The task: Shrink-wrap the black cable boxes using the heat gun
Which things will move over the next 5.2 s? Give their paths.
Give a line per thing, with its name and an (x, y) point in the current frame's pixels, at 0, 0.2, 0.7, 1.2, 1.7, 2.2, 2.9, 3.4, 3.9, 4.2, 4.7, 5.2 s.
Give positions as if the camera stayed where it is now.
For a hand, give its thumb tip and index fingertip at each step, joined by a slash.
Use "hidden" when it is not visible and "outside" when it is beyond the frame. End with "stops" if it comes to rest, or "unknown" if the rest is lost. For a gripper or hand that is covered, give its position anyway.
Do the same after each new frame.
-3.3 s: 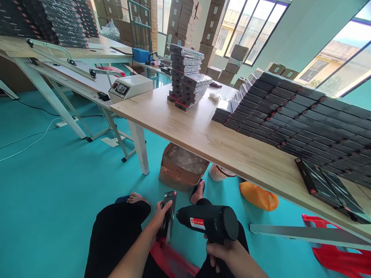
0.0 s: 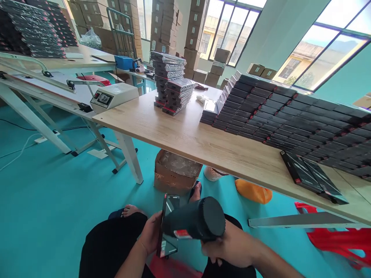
black cable box: (168, 224) (168, 226) (164, 223) (158, 216) (148, 210) (147, 212) (152, 210) (153, 209) (151, 212) (151, 213) (153, 214) (154, 216)
black heat gun: hidden (201, 198) (202, 222) (207, 232) (204, 217) (194, 223) (199, 218) (204, 213) (214, 217) (213, 219) (214, 223) (208, 228)
left hand: (164, 212)/(167, 211) (163, 212)/(165, 213) (161, 211)/(162, 209) (153, 205)/(160, 204) (144, 205)/(147, 204) (146, 206)/(149, 205) (147, 206)/(149, 205) (144, 206)/(148, 205) (146, 213)/(147, 205) (147, 214)/(148, 206) (148, 215)/(148, 208) (150, 217)/(150, 210)

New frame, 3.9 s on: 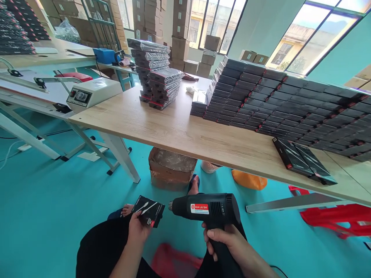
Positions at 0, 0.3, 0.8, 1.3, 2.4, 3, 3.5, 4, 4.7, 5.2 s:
black cable box: (149, 210) (149, 211) (150, 211) (151, 214) (157, 218) (151, 222) (159, 228) (159, 226) (159, 221) (157, 220)
black heat gun: (209, 210) (208, 212) (209, 215) (203, 221) (203, 223) (216, 215) (215, 206) (194, 202) (195, 238) (193, 208)
left hand: (144, 211)/(144, 204) (144, 212)/(145, 204) (145, 213)/(144, 206) (147, 215)/(146, 208) (151, 215)/(148, 211) (150, 204)/(158, 203) (157, 209)/(162, 206) unknown
right hand: (207, 232)/(202, 228) (207, 234)/(202, 230) (207, 240)/(204, 236) (204, 247)/(204, 248) (207, 259)/(204, 254) (218, 233)/(211, 233) (213, 216)/(208, 217) (194, 234)/(193, 230) (210, 264)/(209, 260) (191, 240)/(189, 236)

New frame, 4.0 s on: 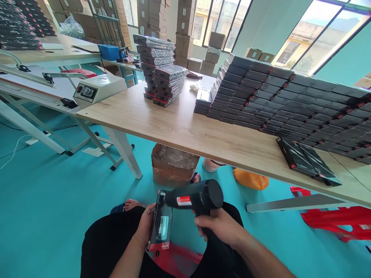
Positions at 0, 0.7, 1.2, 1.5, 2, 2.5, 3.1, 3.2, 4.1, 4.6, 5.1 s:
black cable box: (162, 220) (161, 216) (160, 215) (162, 216) (161, 220) (153, 212) (153, 211) (151, 209) (156, 208) stops
black heat gun: (197, 198) (198, 233) (196, 204) (199, 195) (194, 186) (207, 215) (199, 210) (193, 219) (215, 214) (218, 212) (212, 221)
right hand: (197, 228)/(195, 224) (212, 258)/(211, 253) (193, 234)/(191, 230) (191, 216)/(192, 215) (195, 211)/(196, 209) (207, 243)/(204, 240) (194, 240)/(196, 243) (197, 245)/(196, 245) (212, 238)/(208, 235) (217, 228)/(210, 227) (212, 249)/(208, 250)

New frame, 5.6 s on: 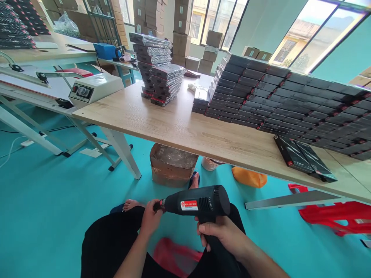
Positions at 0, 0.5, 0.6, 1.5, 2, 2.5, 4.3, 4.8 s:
black cable box: (158, 205) (163, 206) (158, 206) (161, 205) (159, 204) (160, 211) (160, 221) (153, 212)
black heat gun: (199, 203) (202, 200) (197, 205) (205, 200) (202, 197) (206, 194) (192, 188) (203, 208)
left hand: (161, 210)/(161, 203) (160, 213)/(161, 203) (160, 213)/(160, 203) (159, 208)/(159, 201) (157, 208)/(157, 200) (154, 211)/(156, 204) (158, 200)/(164, 200) (146, 201)/(149, 201)
right hand: (199, 227)/(197, 224) (197, 226)/(197, 221) (198, 227)/(197, 222) (205, 221)/(203, 218) (205, 221)/(203, 216) (202, 215)/(200, 213) (195, 210)/(194, 208) (203, 235)/(201, 232)

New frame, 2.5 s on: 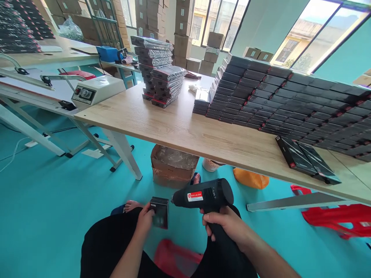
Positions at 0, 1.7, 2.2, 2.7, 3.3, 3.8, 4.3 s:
black cable box: (159, 212) (160, 223) (153, 214) (156, 216) (159, 219) (151, 216) hidden
black heat gun: (205, 195) (192, 189) (203, 210) (195, 220) (197, 192) (211, 222) (201, 204)
left hand: (154, 213)/(156, 205) (158, 202)/(163, 201) (145, 202)/(149, 202) unknown
right hand: (201, 217)/(200, 215) (194, 212)/(193, 210) (203, 238)/(200, 235) (199, 246)/(197, 242) (198, 213)/(197, 210) (216, 254)/(211, 250) (200, 231)/(197, 227)

